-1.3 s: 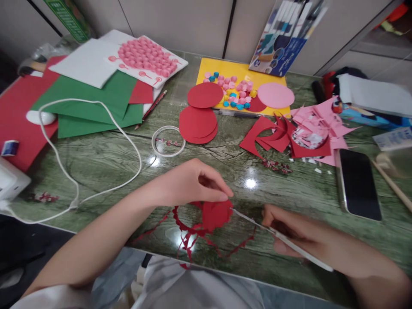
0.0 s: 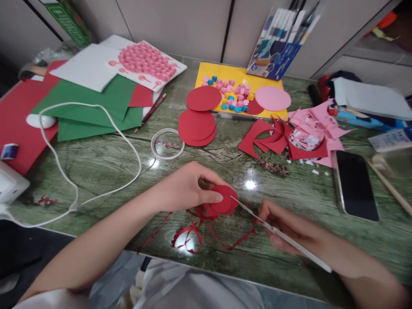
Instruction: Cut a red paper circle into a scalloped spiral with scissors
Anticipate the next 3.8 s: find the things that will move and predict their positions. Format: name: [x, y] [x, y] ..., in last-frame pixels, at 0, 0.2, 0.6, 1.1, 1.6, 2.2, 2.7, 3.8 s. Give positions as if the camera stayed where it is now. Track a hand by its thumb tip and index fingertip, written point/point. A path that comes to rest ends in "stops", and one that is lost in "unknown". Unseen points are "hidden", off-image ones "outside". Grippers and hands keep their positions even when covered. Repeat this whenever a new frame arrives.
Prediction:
red paper circle with scalloped spiral strip: [221, 202] [221, 204] [221, 204] [236, 197] [237, 197] [237, 196] [236, 193] [232, 190]
white-handled scissors: [268, 226] [267, 227] [267, 227] [270, 217] [265, 220] stops
left hand: [225, 198]/[231, 193] [224, 200]/[232, 196] [225, 199]/[233, 195] [238, 190]/[235, 179] [239, 189]/[233, 181] [237, 189]/[234, 180] [234, 186]/[235, 174] [231, 182]/[234, 171]
right hand: [265, 232]/[268, 235] [264, 234]/[269, 235] [264, 233]/[270, 235] [285, 229]/[263, 225] [273, 228]/[256, 221] [265, 221]/[256, 223] [263, 221]/[257, 224] [267, 224]/[260, 226]

